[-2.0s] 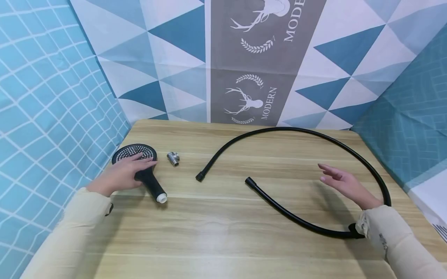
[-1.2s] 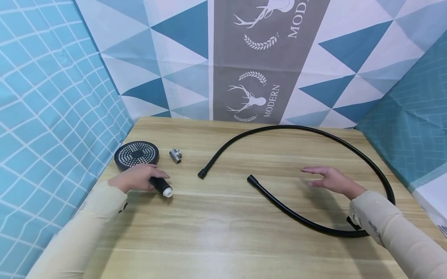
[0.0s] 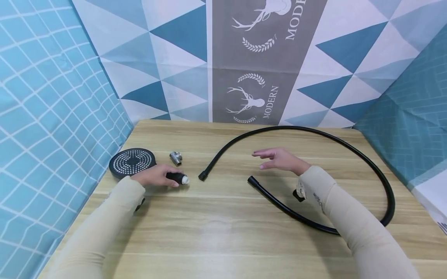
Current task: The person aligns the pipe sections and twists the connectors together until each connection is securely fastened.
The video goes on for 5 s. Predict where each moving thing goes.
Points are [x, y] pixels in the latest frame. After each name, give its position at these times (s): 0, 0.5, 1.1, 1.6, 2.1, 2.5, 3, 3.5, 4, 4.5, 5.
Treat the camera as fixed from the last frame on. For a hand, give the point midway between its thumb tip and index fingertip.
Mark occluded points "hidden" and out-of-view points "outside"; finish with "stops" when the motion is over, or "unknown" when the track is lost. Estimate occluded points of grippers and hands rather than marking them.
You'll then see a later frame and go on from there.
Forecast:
black handheld shower head: [135, 163] [121, 172] [112, 165] [111, 162] [109, 156] [100, 151] [94, 150] stops
left hand: [176, 180] [176, 173] [178, 175] [180, 168] [181, 160] [175, 153] [172, 150] [172, 152] [172, 153] [175, 154] [177, 153]
right hand: [253, 161] [233, 167] [213, 171] [200, 175] [199, 179] [198, 174] [203, 163] [203, 167] [204, 170] [208, 166] [206, 162]

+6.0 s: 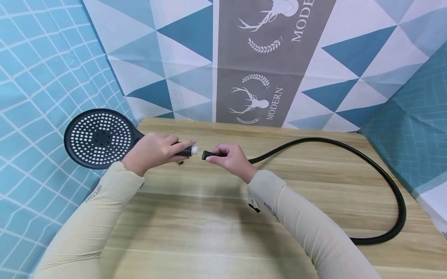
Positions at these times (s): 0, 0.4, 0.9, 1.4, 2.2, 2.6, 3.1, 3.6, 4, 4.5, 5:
black flexible shower hose: [376, 166] [377, 167] [381, 169] [380, 167] [379, 171] [380, 172] [381, 171] [377, 173] [377, 174] [376, 176] [377, 179]
left hand: [186, 150] [188, 152] [189, 153] [190, 154] [188, 157] [187, 157] [187, 158] [182, 160] [179, 161] [183, 158] [182, 158]
right hand: [205, 160] [204, 161] [201, 162] [201, 162] [198, 163] [197, 164] [197, 165] [192, 164] stops

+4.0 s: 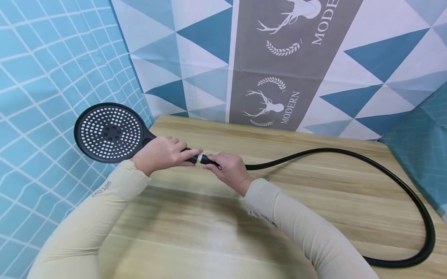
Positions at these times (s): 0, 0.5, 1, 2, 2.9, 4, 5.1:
black flexible shower hose: [404, 185] [404, 187] [404, 190] [412, 190] [409, 190] [416, 189] [426, 195]

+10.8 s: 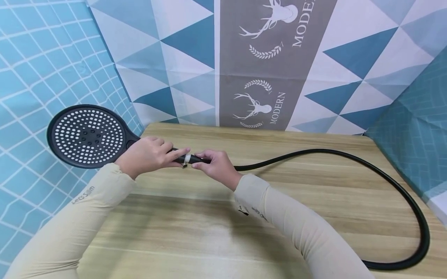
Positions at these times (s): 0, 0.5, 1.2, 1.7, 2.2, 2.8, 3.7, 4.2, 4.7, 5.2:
black handheld shower head: [92, 137] [93, 136] [91, 135] [93, 135] [94, 135] [99, 137] [98, 137] [98, 136] [98, 136] [101, 138]

